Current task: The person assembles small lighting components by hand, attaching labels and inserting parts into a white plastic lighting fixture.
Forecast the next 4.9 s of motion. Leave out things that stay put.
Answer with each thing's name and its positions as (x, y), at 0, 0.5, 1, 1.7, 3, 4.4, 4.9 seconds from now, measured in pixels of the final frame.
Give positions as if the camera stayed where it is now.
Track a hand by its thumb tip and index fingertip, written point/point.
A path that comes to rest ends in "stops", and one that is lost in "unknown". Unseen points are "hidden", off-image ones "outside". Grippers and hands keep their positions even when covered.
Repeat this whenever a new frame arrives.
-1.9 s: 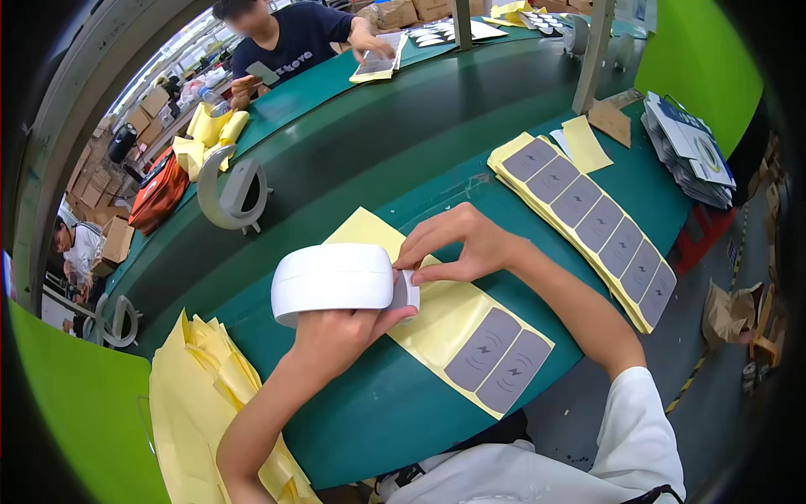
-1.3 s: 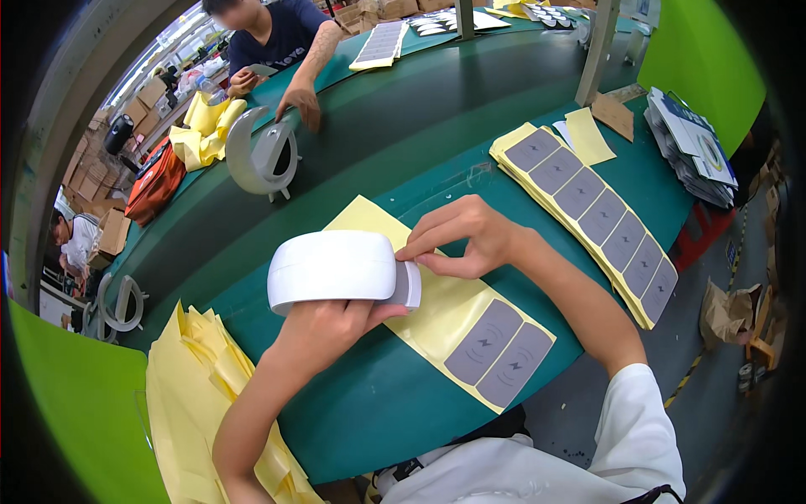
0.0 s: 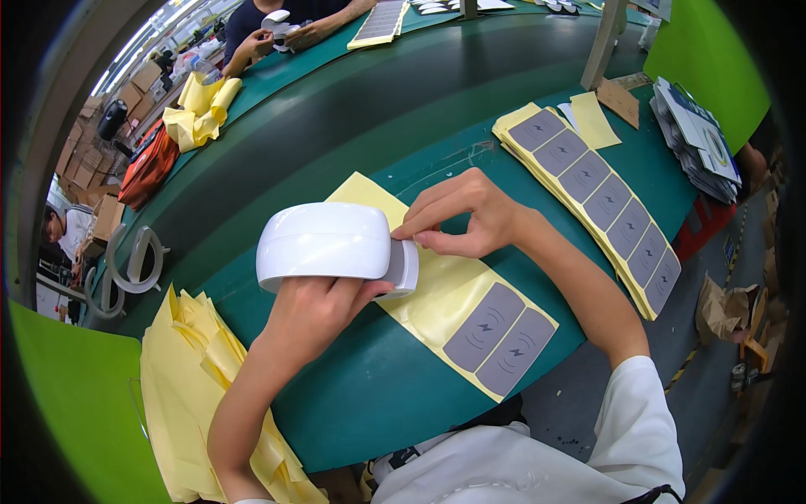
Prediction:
white plastic lighting fixture: (332, 248) (331, 251) (333, 251) (332, 251) (349, 94) (541, 29) (541, 29)
gray adhesive label: (395, 262) (394, 264) (397, 264) (395, 263) (357, 97) (446, 58) (446, 58)
gray adhesive label: (484, 326) (484, 326) (484, 326) (484, 326) (484, 326) (368, 313) (363, 317)
gray adhesive label: (516, 352) (516, 352) (516, 352) (516, 352) (516, 352) (393, 337) (397, 344)
yellow label backing sheet: (435, 290) (435, 290) (435, 290) (435, 290) (415, 280) (355, 283) (349, 291)
left hand: (374, 290)/(374, 246) (371, 291)/(372, 252) (375, 292)/(395, 264) (360, 298)/(395, 266) (357, 133)/(369, 90) (354, 323)/(341, 305) (357, 312)/(350, 291)
right hand: (427, 240)/(401, 236) (425, 238)/(399, 236) (425, 240)/(399, 237) (417, 261)/(402, 242) (448, 294)/(400, 257) (399, 289)/(385, 260) (388, 278)/(389, 266)

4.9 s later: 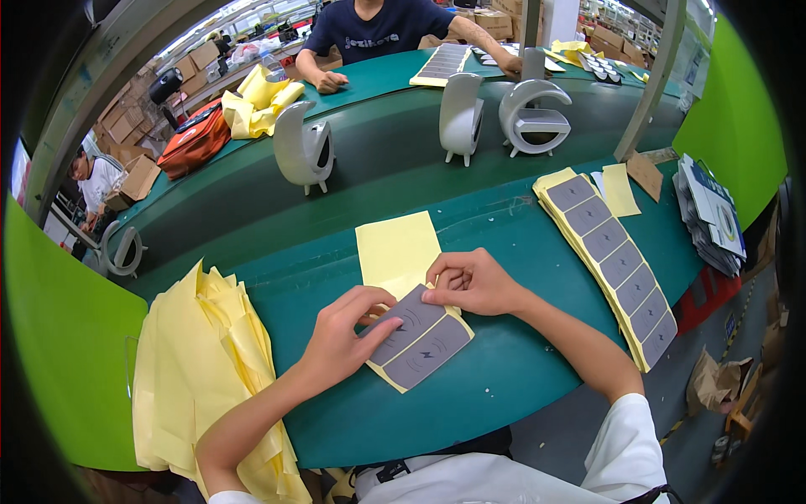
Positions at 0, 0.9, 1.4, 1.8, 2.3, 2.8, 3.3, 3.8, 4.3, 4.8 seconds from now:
white plastic lighting fixture: (304, 149) (304, 149) (395, 118) (392, 204) (377, 248) (381, 248) (384, 246) (386, 241) stops
gray adhesive label: (402, 324) (385, 156) (374, 69) (323, 131) (296, 182) (363, 366) (431, 328) (425, 249) stops
yellow label backing sheet: (408, 292) (416, 300) (414, 292) (427, 309) stops
left hand: (395, 319)/(394, 299) (355, 161)/(354, 137) (408, 130)/(362, 79) (350, 245)/(295, 146) (316, 287)/(263, 195) (354, 388)/(332, 359) (412, 362)/(420, 302) (385, 279)/(422, 245) stops
right hand: (427, 296)/(429, 286) (436, 322)/(416, 298) (426, 324)/(406, 296) (439, 327)/(432, 310) (431, 287)/(432, 220) (436, 283)/(431, 230) (437, 282)/(431, 228) (434, 278)/(434, 218) (432, 277)/(434, 219) (434, 276)/(435, 231)

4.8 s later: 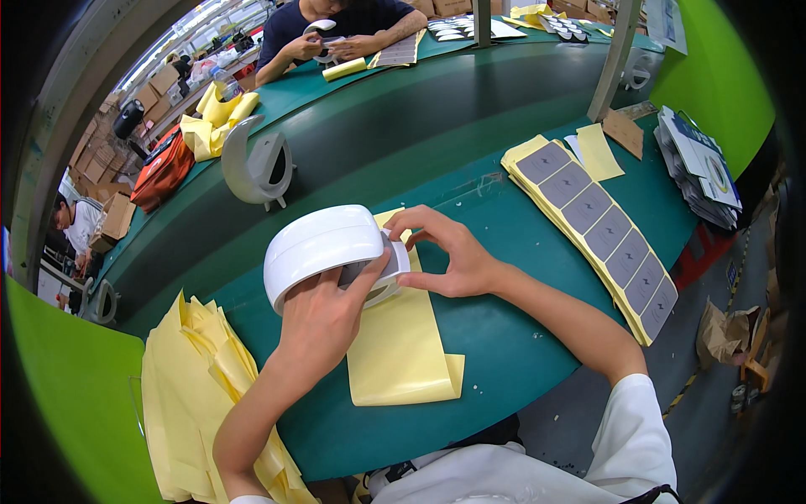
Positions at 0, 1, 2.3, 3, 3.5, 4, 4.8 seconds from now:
white plastic lighting fixture: (332, 257) (327, 260) (308, 138) (372, 99) stops
white plastic lighting fixture: (258, 164) (258, 164) (258, 164) (414, 144) (321, 270) stops
gray adhesive label: (375, 262) (373, 263) (315, 142) (357, 121) (395, 105) (395, 105) hidden
gray adhesive label: hidden hidden hidden hidden hidden (382, 346) (416, 444)
yellow label backing sheet: (395, 321) (395, 321) (395, 321) (395, 321) (381, 313) (376, 300) (383, 349)
left hand: (352, 290)/(383, 253) (362, 306)/(362, 250) (373, 155)/(381, 123) (399, 168)/(379, 140) (287, 309)/(278, 264) (332, 367)/(317, 357) (405, 445)/(394, 432)
right hand: (398, 281)/(391, 233) (402, 281)/(401, 270) (403, 301)/(420, 286) (410, 304)/(428, 286) (431, 370)/(408, 349) (418, 315)/(401, 311) (426, 392)/(427, 364)

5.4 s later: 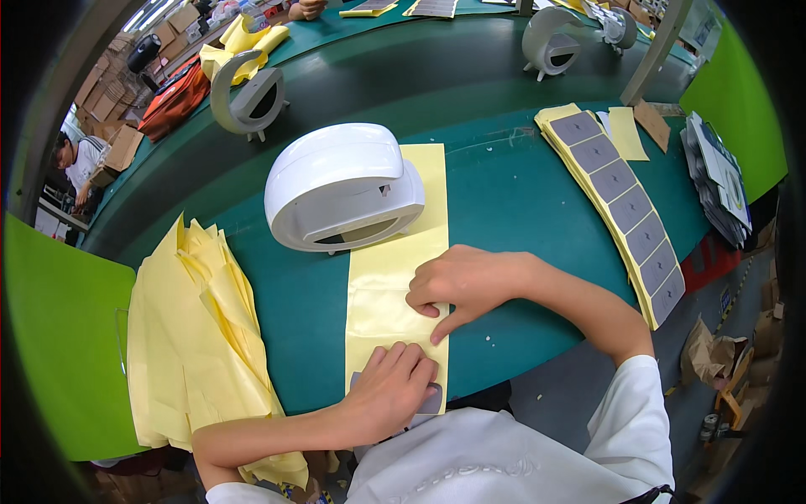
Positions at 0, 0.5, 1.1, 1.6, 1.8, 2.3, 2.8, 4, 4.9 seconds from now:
white plastic lighting fixture: (344, 189) (344, 189) (344, 189) (344, 189) (344, 189) (344, 184) (344, 184) (351, 176) (352, 168)
gray adhesive label: (398, 394) (388, 425) (271, 354) (368, 279) (391, 220) (393, 184) (401, 182) (410, 176) (415, 167)
left hand: (427, 391)/(429, 377) (360, 455)/(362, 448) (305, 405)/(266, 336) (370, 312)/(385, 250) (381, 255)/(405, 214) (366, 217)/(387, 176) (368, 217)/(391, 179) (370, 224)/(395, 186) (365, 225)/(393, 182)
right hand: (437, 340)/(442, 307) (436, 340)/(442, 308) (441, 337)/(444, 308) (442, 289)/(450, 276) (435, 204)/(443, 200) (420, 202)/(405, 158) (420, 204)/(403, 159) (420, 205)/(404, 162) (430, 211)/(410, 206)

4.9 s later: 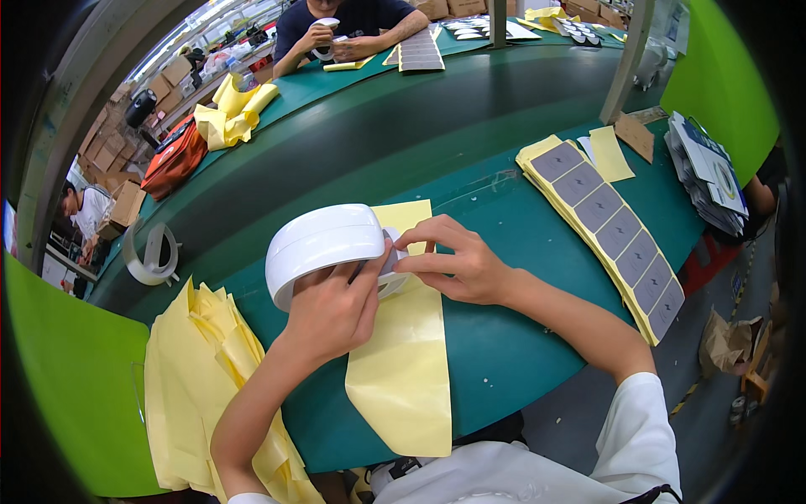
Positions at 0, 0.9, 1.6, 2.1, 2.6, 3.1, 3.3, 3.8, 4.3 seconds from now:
white plastic lighting fixture: (334, 255) (309, 262) (294, 161) (330, 131) (362, 118) stops
gray adhesive label: (383, 256) (336, 278) (302, 153) (340, 123) (367, 110) stops
yellow label backing sheet: (399, 330) (399, 330) (399, 330) (399, 330) (425, 316) (399, 315) (394, 331) (164, 378) (187, 401)
left hand: (361, 287)/(382, 245) (362, 299)/(366, 247) (334, 194)/(314, 148) (359, 166)/(344, 119) (367, 303)/(338, 309) (320, 351)/(330, 307) (374, 364)/(354, 303) (152, 411)/(122, 356) (158, 396)/(138, 356)
right hand: (420, 268)/(399, 267) (411, 275)/(400, 265) (418, 252)/(415, 221) (413, 274)/(407, 230) (416, 260)/(410, 237) (417, 253)/(420, 235) (417, 258)/(425, 243) (543, 205)/(561, 177) (568, 231)/(575, 210)

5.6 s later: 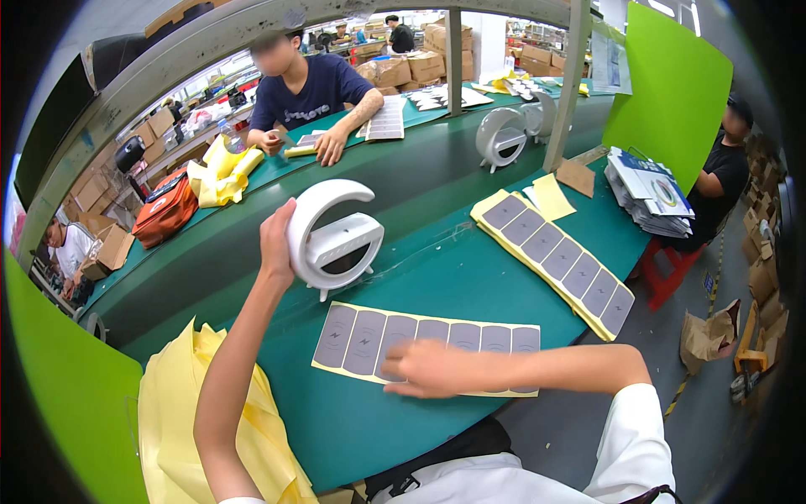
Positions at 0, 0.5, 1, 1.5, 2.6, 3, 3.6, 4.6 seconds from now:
white plastic lighting fixture: (335, 236) (304, 279) (306, 285) (306, 285) (306, 285) (305, 282) (308, 290) (310, 288)
yellow sheet of gray labels: (428, 350) (429, 386) (431, 388) (418, 375) (442, 360) stops
gray adhesive label: (334, 335) (399, 299) (403, 301) (399, 297) (345, 388) (344, 331) (342, 296) (346, 292)
left hand: (290, 203)/(304, 215) (251, 248)/(270, 270) (236, 261)/(245, 261) (414, 321)/(412, 287) (334, 348)/(357, 349) (370, 355)/(357, 319) (332, 314)/(341, 286) (338, 307)/(342, 282)
right hand: (393, 385)/(383, 363) (411, 346)/(419, 319) (414, 318)/(420, 280) (438, 321)/(395, 258) (434, 280)/(416, 242) (350, 300)/(345, 254) (354, 319)/(348, 271) (353, 316)/(349, 270)

